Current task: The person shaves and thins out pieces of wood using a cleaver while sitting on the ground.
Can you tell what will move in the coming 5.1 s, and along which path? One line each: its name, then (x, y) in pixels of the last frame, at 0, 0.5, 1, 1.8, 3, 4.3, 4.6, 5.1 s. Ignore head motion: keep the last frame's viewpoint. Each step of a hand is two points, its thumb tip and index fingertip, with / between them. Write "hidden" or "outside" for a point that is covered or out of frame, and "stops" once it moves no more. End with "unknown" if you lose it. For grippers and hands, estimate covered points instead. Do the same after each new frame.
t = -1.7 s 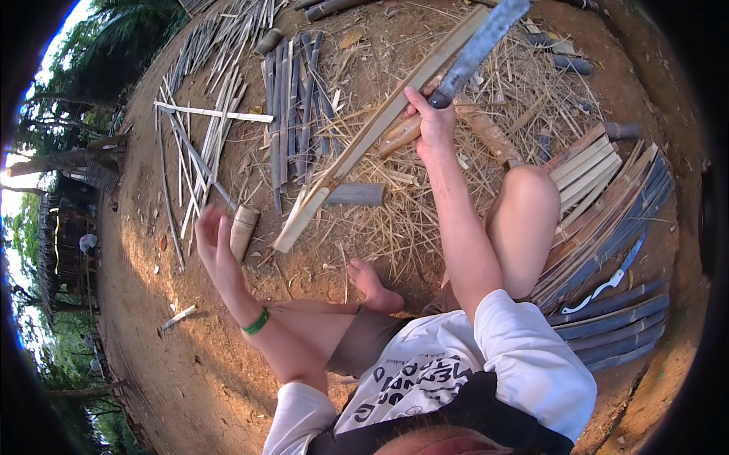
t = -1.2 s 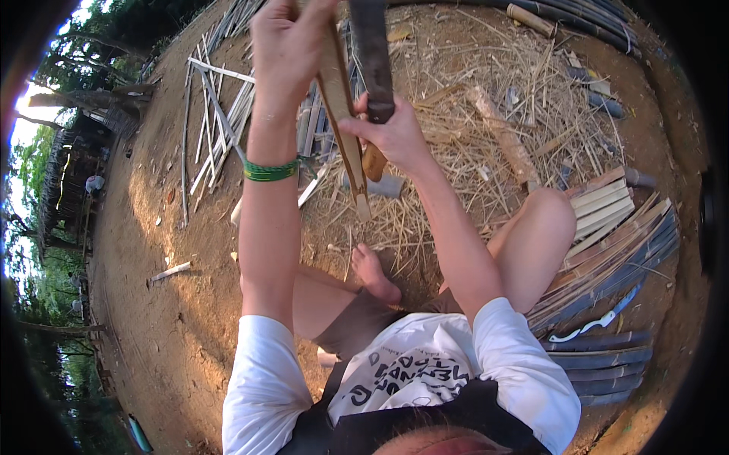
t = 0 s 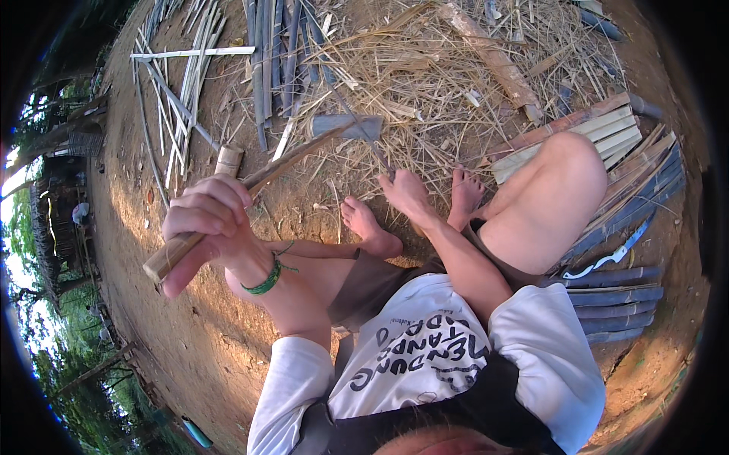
long-bladed cleaver with wooden handle: (367, 139) (376, 155) (335, 156) (380, 156) (376, 162) (384, 151) (362, 165) (321, 131)
bamboo slat with brown outer skin: (268, 174) (252, 167) (244, 182) (252, 170) (257, 184) (254, 179) (260, 179) (174, 232)
left hand: (170, 298)/(213, 224) (138, 319)/(168, 252) (126, 310)/(155, 236) (139, 290)/(179, 219) (143, 296)/(180, 246) (125, 248)/(191, 238) (130, 240)/(202, 235) (112, 293)/(171, 219)
right hand: (384, 174)/(395, 184) (383, 181)/(396, 185) (364, 187)/(375, 189) (388, 179)/(399, 185) (380, 187)/(390, 189) (383, 181)/(393, 182) (360, 184)/(368, 181) (349, 181)/(365, 184)

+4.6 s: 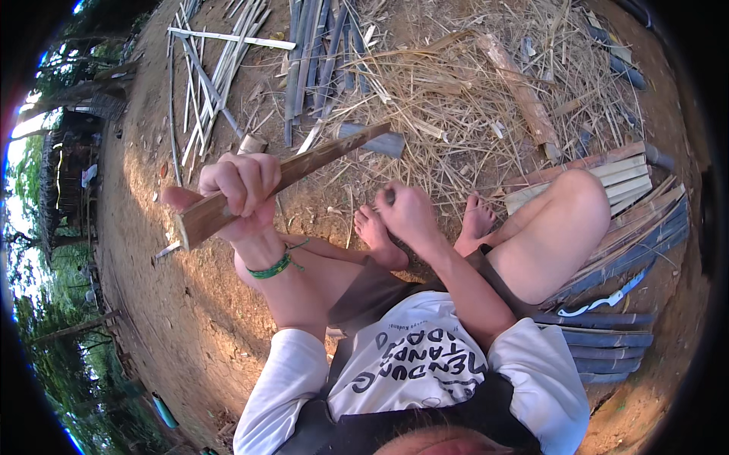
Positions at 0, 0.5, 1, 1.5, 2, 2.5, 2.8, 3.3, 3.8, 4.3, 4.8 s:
long-bladed cleaver with wooden handle: (385, 176) (353, 137) (363, 127) (387, 121) (392, 124) (394, 127) (353, 189) (378, 169) (397, 171) (383, 165) (399, 170)
bamboo slat with brown outer skin: (296, 168) (209, 199) (251, 227) (260, 252) (285, 257) (259, 199) (285, 172) (289, 167) (309, 145) (273, 169) (240, 194)
left hand: (154, 201)/(228, 211) (124, 249)/(207, 186) (247, 281)/(275, 205) (241, 293)/(264, 236) (268, 341)/(287, 269) (147, 337)/(179, 264) (178, 287)/(221, 212) (184, 292)/(223, 212) (207, 258)/(264, 179) (190, 259)/(244, 203) (195, 245)/(264, 192)
right hand: (380, 194)/(388, 193) (372, 189)/(386, 194) (362, 164)/(367, 169) (378, 171)/(382, 175) (374, 174)/(377, 174) (397, 165)/(398, 176) (361, 203)/(363, 204) (385, 184)/(390, 199) (396, 181)/(405, 200) (384, 179)/(397, 195) (399, 176)/(413, 189)

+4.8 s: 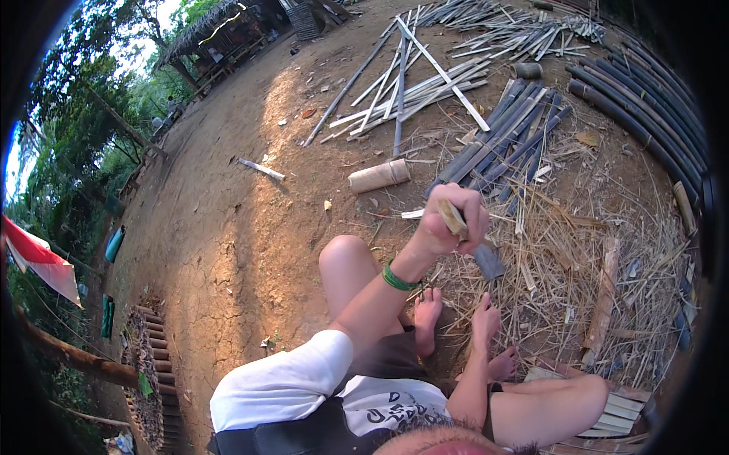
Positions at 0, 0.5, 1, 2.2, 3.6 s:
long-bladed cleaver with wooden handle: (489, 290) (478, 293) (486, 283) (495, 263) (474, 261)
bamboo slat with brown outer skin: (461, 227) (450, 224) (425, 227) (446, 218) (469, 211)
left hand: (414, 226)/(459, 237) (476, 235)/(454, 225) (387, 180)/(389, 187) (411, 177)/(422, 195) (377, 157)/(415, 165)
right hand: (487, 294)/(484, 311) (472, 302)/(476, 313) (473, 301)/(468, 315) (479, 290)/(473, 307) (471, 291)/(469, 302)

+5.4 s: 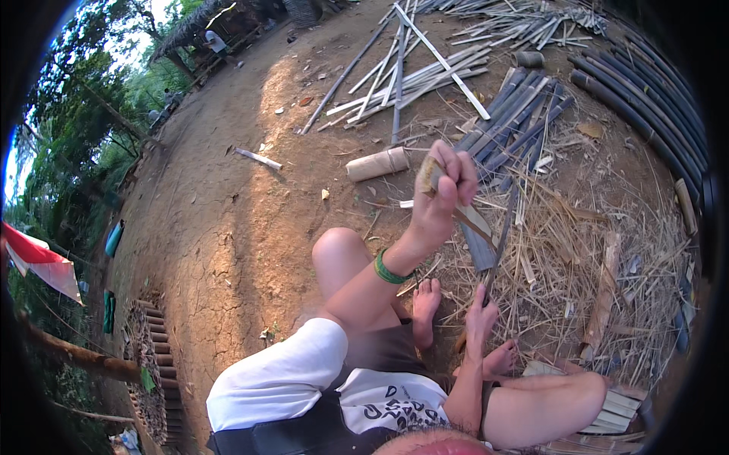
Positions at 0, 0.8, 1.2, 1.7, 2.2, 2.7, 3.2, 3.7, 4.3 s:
long-bladed cleaver with wooden handle: (498, 256) (474, 237) (476, 252) (480, 258) (472, 256) (483, 282) (506, 238) (646, 229) hidden
bamboo slat with brown outer skin: (461, 209) (473, 221) (475, 221) (473, 213) (474, 215) (457, 192) (437, 177) (577, 181) (660, 364)
left hand: (443, 181)/(452, 171) (368, 194)/(429, 190) (369, 187)/(428, 187) (384, 157)/(425, 168) (387, 155)/(427, 167) (365, 107)/(400, 131) (336, 52)/(355, 69) (329, 118)/(398, 134) (626, 346)/(635, 339)
right hand: (482, 283)/(477, 294) (479, 280)/(468, 297) (479, 280)/(467, 298) (476, 281)/(466, 296) (473, 284)/(462, 301) (481, 296)/(473, 317) (484, 270)/(473, 285) (623, 192)/(615, 210) unknown

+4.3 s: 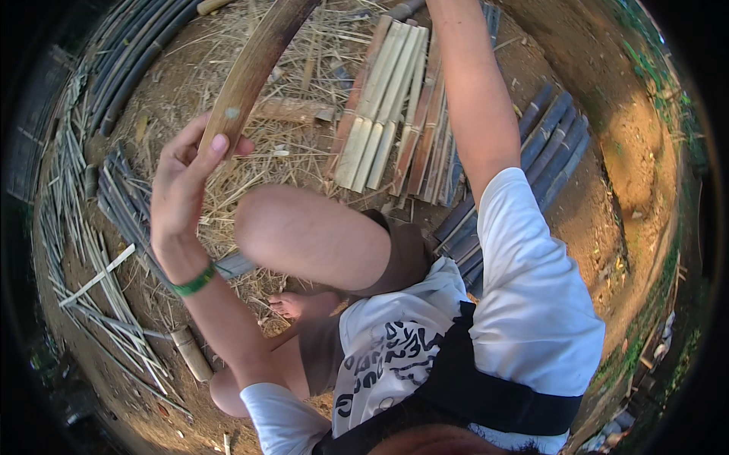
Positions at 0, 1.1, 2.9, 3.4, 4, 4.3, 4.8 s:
long-bladed cleaver with wooden handle: hidden (437, 56) (85, 55) (93, 176) (190, 207) (239, 232) (262, 236)
bamboo slat with brown outer skin: (264, 51) (423, 110) hidden hidden hidden hidden hidden
pale flat bamboo slat: (374, 105) (374, 105) (85, 118) (100, 232) (124, 306) (160, 287) (165, 312)
left hand: (224, 139)/(232, 114) (353, 193)/(342, 188) unknown
right hand: outside (434, 82)/(438, 82) (121, 134)/(127, 107) (160, 220)/(157, 199) (220, 249)/(223, 245) (259, 253)/(256, 242) (285, 259)/(283, 238)

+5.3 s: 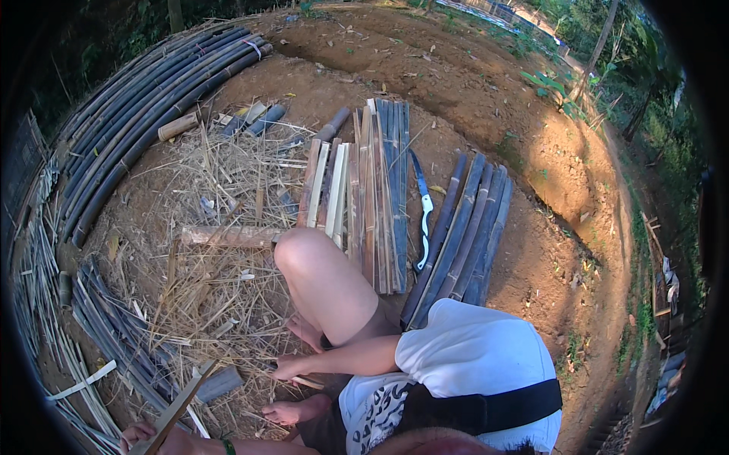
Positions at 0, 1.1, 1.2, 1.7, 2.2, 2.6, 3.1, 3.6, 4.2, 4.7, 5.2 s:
long-bladed cleaver with wooden handle: (262, 370) (228, 374) (209, 384) (210, 448) outside outside (235, 402) outside (224, 379) (225, 388) (219, 434)
pale flat bamboo slat: (177, 409) (170, 430) (171, 451) (195, 450) (191, 438) (197, 445) (196, 443) (197, 439) (181, 435) stops
right hand: (276, 376)/(284, 380) (238, 389)/(254, 393) (243, 406)/(255, 407) (260, 438)/(260, 424) (267, 447)/(279, 433) (269, 448)/(280, 433) (251, 407)/(268, 405) (255, 432)/(260, 423) (240, 389)/(259, 385) (242, 390)/(259, 385) (248, 409)/(264, 404)

